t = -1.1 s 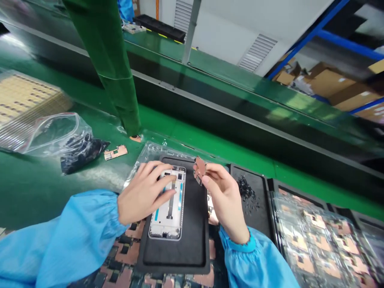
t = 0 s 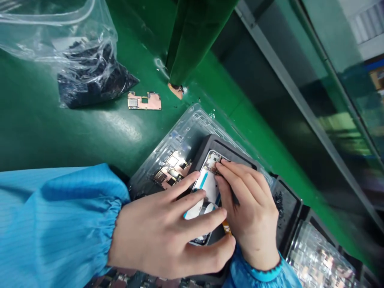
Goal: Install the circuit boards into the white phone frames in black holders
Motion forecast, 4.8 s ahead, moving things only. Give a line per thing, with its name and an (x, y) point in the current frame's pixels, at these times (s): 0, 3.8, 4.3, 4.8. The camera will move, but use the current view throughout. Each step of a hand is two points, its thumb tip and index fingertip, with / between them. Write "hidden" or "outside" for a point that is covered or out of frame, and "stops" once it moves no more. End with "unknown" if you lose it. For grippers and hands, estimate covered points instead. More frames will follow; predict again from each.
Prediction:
black holder with white phone frame: (213, 180) (306, 124) stops
left hand: (209, 247)/(232, 238) (121, 95)/(121, 85) (148, 109)/(144, 100) (151, 115)/(146, 101)
right hand: (219, 179)/(215, 166) (265, 229)/(258, 234) (268, 229)/(263, 238) (274, 233)/(268, 237)

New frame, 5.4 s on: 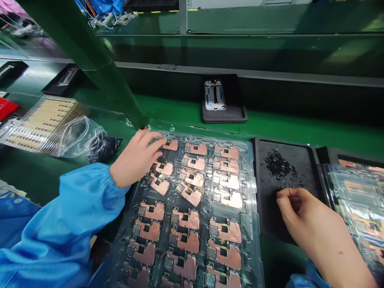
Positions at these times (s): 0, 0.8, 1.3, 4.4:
copper-covered circuit board: (163, 168) (179, 195) (178, 197) (163, 162)
left hand: (161, 154)/(166, 144) (164, 187)/(175, 172) (165, 190)/(177, 172) (152, 180)/(158, 179)
right hand: (282, 192)/(281, 198) (176, 187)/(177, 192) (176, 190)/(176, 193) (208, 203)/(210, 217)

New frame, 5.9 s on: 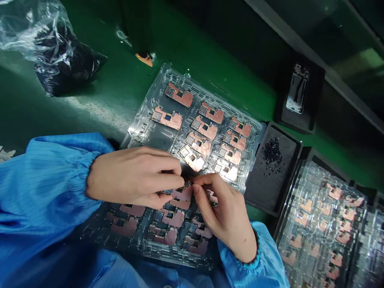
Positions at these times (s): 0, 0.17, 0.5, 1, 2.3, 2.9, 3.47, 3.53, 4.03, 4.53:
copper-covered circuit board: (181, 194) (183, 194) (184, 193) (185, 197) (162, 137) (158, 137) stops
copper-covered circuit board: (153, 169) (153, 169) (153, 169) (153, 169) (153, 169) (146, 171) (175, 197) (174, 201) (175, 203) (173, 200)
left hand: (172, 184)/(174, 185) (174, 183)/(177, 187) (174, 184)/(177, 191) (174, 187)/(181, 191) (144, 144)/(168, 135) (140, 169)/(145, 167) (186, 176)/(196, 178) (186, 178)/(194, 182) (186, 184)/(191, 189) unknown
right hand: (197, 185)/(196, 187) (196, 186)/(197, 189) (197, 187)/(197, 190) (207, 186)/(198, 191) (274, 180)/(268, 176) (269, 180)/(268, 184) (191, 200)/(189, 201) (189, 200)/(188, 202) (185, 205)/(187, 206) (184, 201)/(186, 204)

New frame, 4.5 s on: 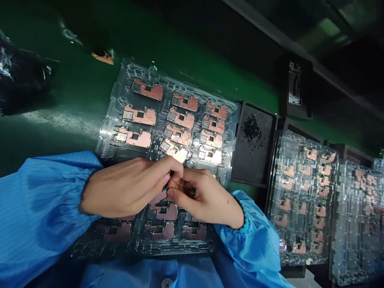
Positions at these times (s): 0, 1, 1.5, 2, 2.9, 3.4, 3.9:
copper-covered circuit board: (161, 194) (155, 200) (141, 180) (129, 164) stops
copper-covered circuit board: (128, 189) (128, 189) (128, 189) (128, 189) hidden hidden (172, 150)
right hand: (171, 193)/(174, 195) (166, 199)/(168, 201) (283, 168)/(279, 166) (255, 155)/(251, 154) unknown

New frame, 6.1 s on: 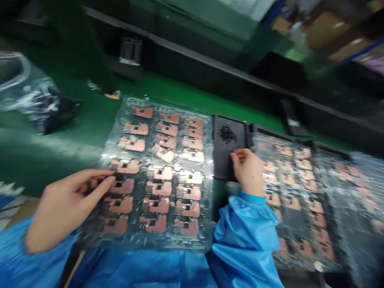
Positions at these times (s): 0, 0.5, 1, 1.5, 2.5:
copper-covered circuit board: (118, 205) (126, 207) (128, 208) (156, 197) (158, 201)
right hand: (232, 155)/(232, 157) (229, 151)/(228, 151) (162, 177)/(165, 185) (154, 187)/(155, 193) (155, 192)/(157, 197)

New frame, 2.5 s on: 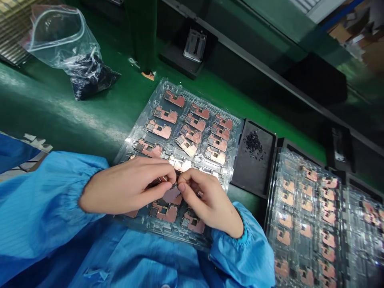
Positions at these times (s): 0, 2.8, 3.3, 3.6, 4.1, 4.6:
copper-covered circuit board: (172, 192) (260, 144) (200, 129) (180, 141) stops
black holder with white phone frame: (189, 48) (172, 170) (175, 155) (170, 145) (168, 145) (166, 143)
left hand: (173, 181)/(169, 190) (162, 191)/(160, 188) (181, 158)/(184, 151) (170, 175)/(179, 167) (168, 176)/(174, 169) (167, 171)/(174, 168)
right hand: (181, 184)/(181, 190) (292, 142)/(280, 124) (199, 127)/(195, 115) (178, 139)/(173, 129) (176, 138)/(172, 128) (175, 138)/(170, 127)

